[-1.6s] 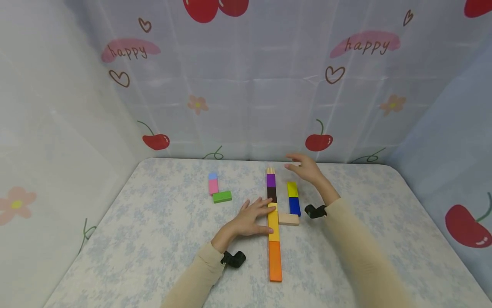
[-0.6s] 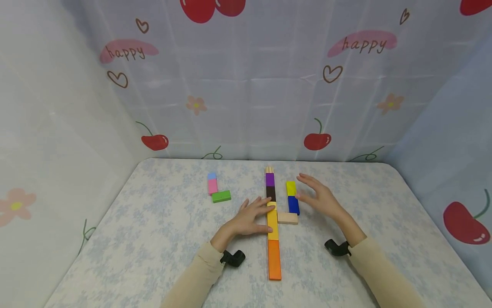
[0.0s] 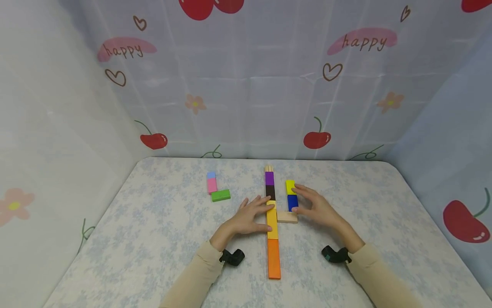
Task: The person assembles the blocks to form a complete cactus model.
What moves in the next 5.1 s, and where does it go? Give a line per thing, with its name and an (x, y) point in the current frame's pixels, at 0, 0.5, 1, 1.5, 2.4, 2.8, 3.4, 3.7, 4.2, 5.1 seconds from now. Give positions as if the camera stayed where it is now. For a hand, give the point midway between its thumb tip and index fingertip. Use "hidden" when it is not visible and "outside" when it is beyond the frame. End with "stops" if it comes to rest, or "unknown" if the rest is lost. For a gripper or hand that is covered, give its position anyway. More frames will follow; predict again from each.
green rectangular block: (221, 195) (221, 195) (221, 195) (221, 195) (221, 195) (221, 195) (221, 195) (221, 195) (231, 192) (253, 197)

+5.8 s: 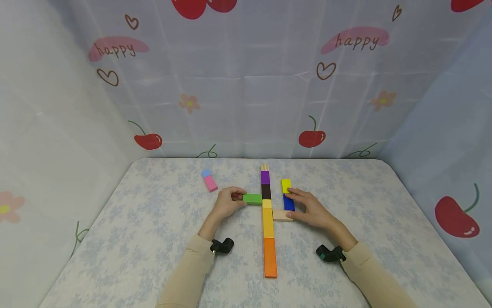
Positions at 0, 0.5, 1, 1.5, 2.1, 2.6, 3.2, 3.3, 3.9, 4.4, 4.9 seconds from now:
pink rectangular block: (211, 183) (211, 183) (211, 183) (211, 183) (211, 183) (211, 183) (211, 183) (211, 183) (211, 184) (218, 181) (237, 183)
left hand: (249, 198) (249, 200) (249, 201) (248, 200) (217, 185) (209, 184) (210, 184) (210, 184) (209, 184) (217, 182) (237, 183)

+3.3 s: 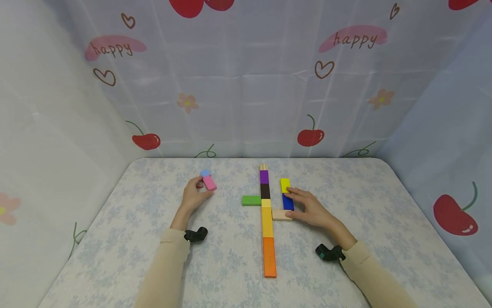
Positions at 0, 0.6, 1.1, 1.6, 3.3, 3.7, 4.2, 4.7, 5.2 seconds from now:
pink rectangular block: (209, 183) (209, 184) (216, 181) (236, 182) (245, 188) stops
left hand: (209, 184) (208, 184) (216, 181) (236, 183) (244, 187) (245, 187) (245, 187) (237, 179) (206, 169)

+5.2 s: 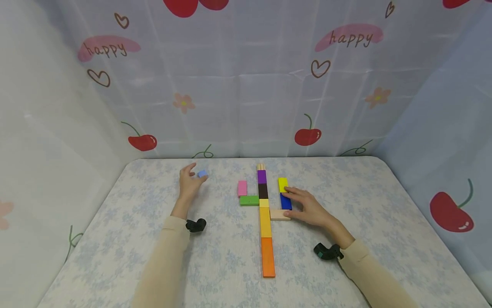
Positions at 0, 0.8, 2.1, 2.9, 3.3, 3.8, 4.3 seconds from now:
small light blue block: (202, 174) (203, 174) (212, 170) (239, 173) (243, 174) (243, 175) hidden
left hand: (203, 169) (203, 174) (211, 170) (238, 172) (242, 174) (242, 175) unknown

